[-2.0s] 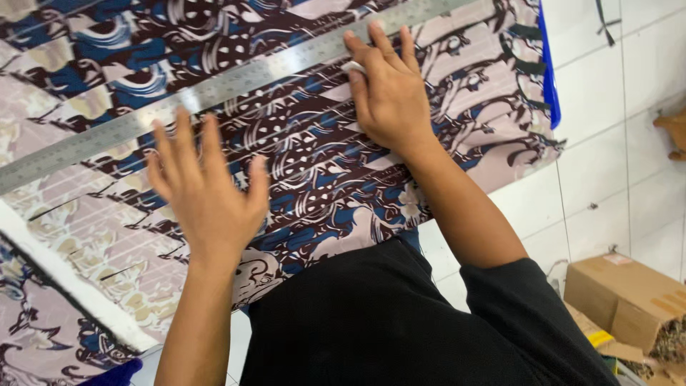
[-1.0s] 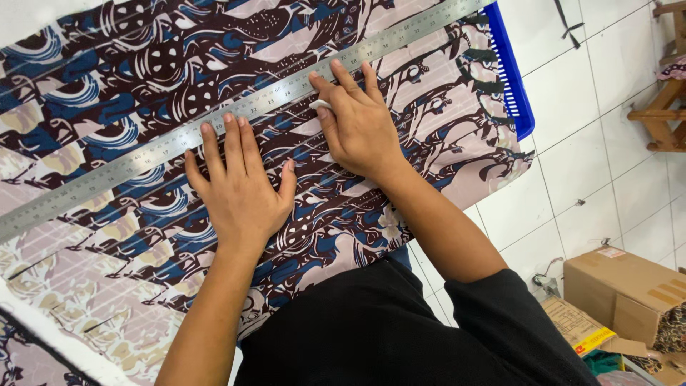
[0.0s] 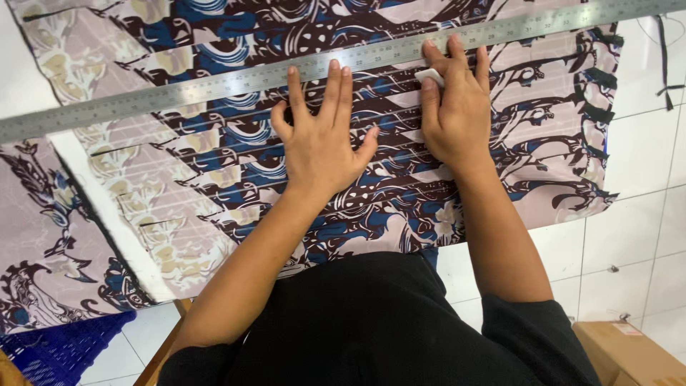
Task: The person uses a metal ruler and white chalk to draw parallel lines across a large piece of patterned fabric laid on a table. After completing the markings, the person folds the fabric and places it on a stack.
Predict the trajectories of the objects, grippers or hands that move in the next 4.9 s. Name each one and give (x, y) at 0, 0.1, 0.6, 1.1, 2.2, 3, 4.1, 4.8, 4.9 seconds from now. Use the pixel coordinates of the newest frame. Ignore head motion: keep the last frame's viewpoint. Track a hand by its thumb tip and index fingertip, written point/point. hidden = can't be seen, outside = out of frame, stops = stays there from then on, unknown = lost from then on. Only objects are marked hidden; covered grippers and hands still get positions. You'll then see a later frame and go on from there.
long metal ruler: (313, 66) (312, 72) (295, 74) (301, 70) (330, 76) (332, 73) (333, 73) (335, 81) (329, 82)
white tailor's chalk: (429, 76) (425, 79) (332, 50) (344, 9) (622, 24) hidden hidden (517, 85) (459, 107)
left hand: (370, 129)/(339, 71) (370, 131)/(340, 72) (369, 131)/(342, 73) (372, 129)/(343, 75) (372, 130)/(347, 81) (368, 123)/(349, 82) (366, 125)/(349, 83) stops
right hand: (429, 80)/(433, 53) (425, 82)/(429, 61) (336, 52)/(334, 42) (334, 60)/(330, 42) (647, 10)/outside (575, 3)/(580, 17) (581, 13)/(574, 5) (527, 82)/(530, 72) (471, 113)/(473, 98)

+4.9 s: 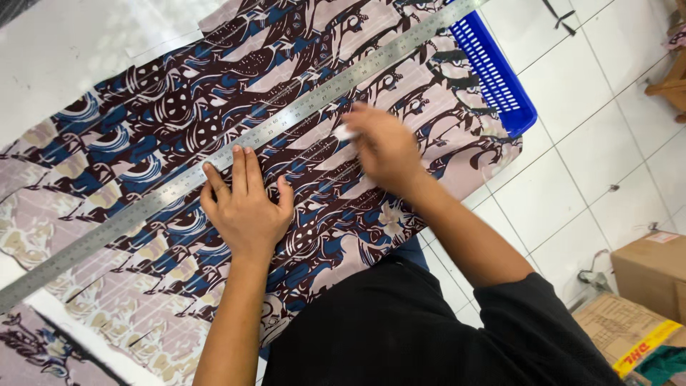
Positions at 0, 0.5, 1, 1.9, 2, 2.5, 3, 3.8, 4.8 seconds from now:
long metal ruler: (223, 159) (217, 174) (217, 174) (217, 174) (217, 174) (217, 174) (218, 172) (205, 174) (192, 187)
white tailor's chalk: (345, 133) (320, 96) (310, 80) (286, 103) (287, 103) (291, 116) (369, 105) stops
left hand: (278, 177)/(247, 151) (358, 242)/(343, 227) (381, 263)/(364, 232) (343, 253)/(312, 213) (356, 270)/(333, 228) (330, 258)/(302, 219) (143, 295)/(101, 286) (129, 269)/(84, 267) (137, 277)/(92, 277)
right hand: (359, 133)/(350, 122) (320, 100)/(317, 90) (312, 85)/(303, 79) (289, 105)/(277, 96) (288, 106)/(273, 96) (292, 120)/(286, 111) (365, 104)/(371, 97) stops

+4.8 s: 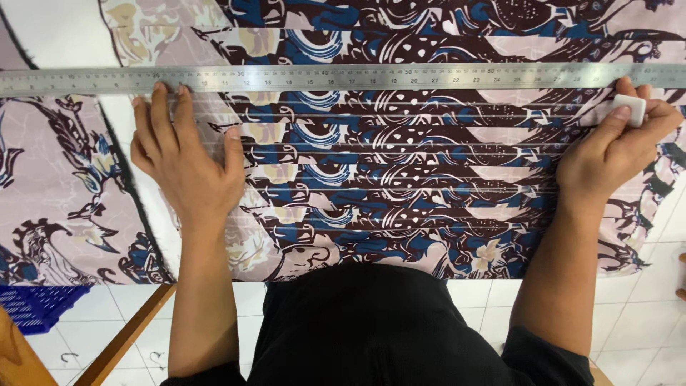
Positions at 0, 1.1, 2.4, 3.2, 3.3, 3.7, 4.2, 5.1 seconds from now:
long metal ruler: (407, 77) (403, 80) (397, 79) (439, 77) (428, 77) (434, 80) (426, 81) (425, 83)
white tailor's chalk: (628, 110) (629, 110) (632, 113) (649, 115) (640, 114) (634, 112) (636, 115) (631, 118)
left hand: (235, 126)/(184, 91) (237, 130)/(188, 99) (239, 124)/(192, 93) (251, 126)/(213, 95) (246, 126)/(205, 95) (242, 134)/(203, 101) (241, 131)/(208, 112) (245, 135)/(209, 105)
right hand: (628, 110)/(638, 102) (628, 111)/(638, 96) (632, 113)/(641, 104) (651, 112)/(660, 106) (642, 112)/(652, 104) (633, 113)/(643, 110) (634, 115)/(636, 113) (631, 116)/(635, 115)

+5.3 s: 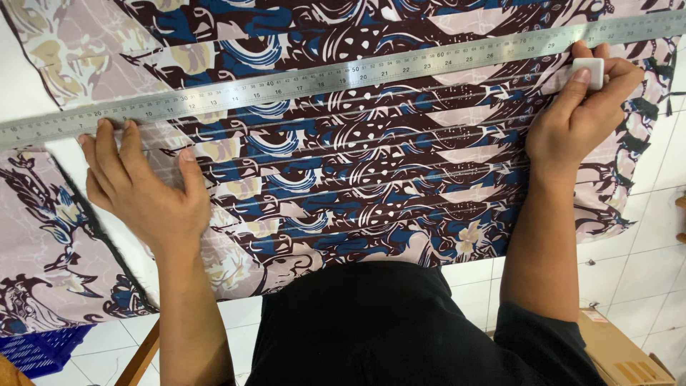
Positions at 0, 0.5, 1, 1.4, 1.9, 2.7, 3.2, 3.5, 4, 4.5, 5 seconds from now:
long metal ruler: (357, 74) (358, 73) (356, 72) (356, 68) (358, 67) (365, 60) (376, 56) (377, 61) (380, 49) (349, 58) (356, 57)
white tailor's chalk: (587, 73) (591, 74) (591, 75) (590, 70) (588, 69) (607, 66) (602, 60) (595, 62) (599, 57) (587, 59) (590, 56)
left hand: (183, 154)/(135, 131) (184, 153)/(132, 130) (182, 152)/(128, 128) (183, 153)/(129, 126) (186, 151)/(131, 123) (181, 142)/(125, 118) outside outside (186, 138)/(125, 105) (181, 147)/(123, 120) (180, 146)/(122, 121)
right hand: (589, 68)/(592, 67) (592, 72)/(593, 70) (591, 70)/(590, 74) (593, 63)/(594, 64) (591, 65)/(595, 64) (611, 61)/(618, 61) (606, 54)/(612, 52) (597, 58)/(606, 55) (602, 52)/(608, 51) (588, 57)/(593, 54) (591, 56)/(595, 50)

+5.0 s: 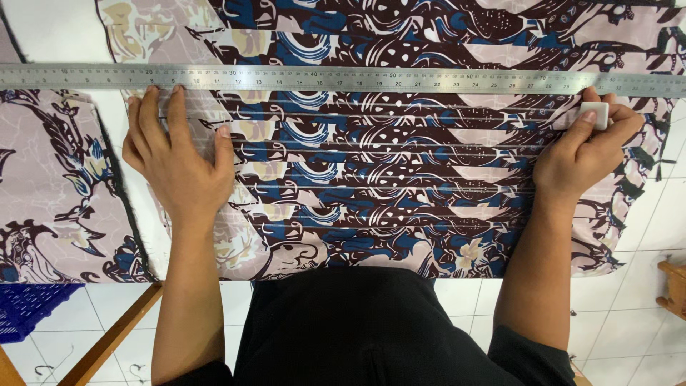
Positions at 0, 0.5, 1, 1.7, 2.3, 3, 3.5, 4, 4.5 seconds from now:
long metal ruler: (397, 80) (396, 80) (398, 77) (397, 71) (421, 68) (424, 60) (436, 53) (451, 48) (416, 33)
white tailor's chalk: (594, 116) (592, 115) (593, 117) (595, 116) (607, 115) (615, 105) (630, 95) (645, 90) (637, 76)
left hand: (224, 129)/(179, 97) (225, 129)/(182, 90) (230, 128)/(184, 84) (230, 129)/(181, 72) (228, 127)/(178, 66) (228, 117)/(181, 60) (231, 112)/(181, 49) (233, 107)/(182, 39) (363, 108)/(341, 38)
right hand: (595, 116)/(599, 111) (593, 120)/(597, 112) (595, 122)/(599, 112) (597, 110)/(597, 112) (608, 110)/(614, 106) (616, 104)/(622, 101) (629, 96)/(638, 94) (641, 88)/(652, 86) (631, 77)/(643, 71)

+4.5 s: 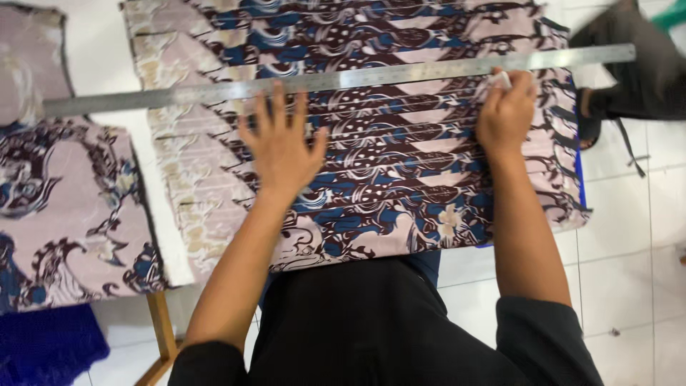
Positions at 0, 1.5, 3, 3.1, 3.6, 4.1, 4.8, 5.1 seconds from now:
long metal ruler: (348, 78) (264, 88) (342, 79) stops
white tailor's chalk: (501, 80) (196, 73) (363, 69) (408, 64) (569, 63) (428, 104) (425, 101) (426, 95)
left hand: (323, 128)/(300, 86) (309, 133)/(286, 102) (326, 128)/(303, 91) (326, 128)/(302, 90) (326, 128)/(302, 91) (325, 128)/(303, 92) (320, 133)/(297, 96) (323, 126)/(301, 91)
right hand: (498, 82)/(503, 77) (201, 78)/(194, 68) (367, 72)/(365, 60) (410, 72)/(410, 63) (560, 68)/(556, 61) (432, 109)/(435, 97) (423, 103)/(426, 95) (424, 96)/(428, 90)

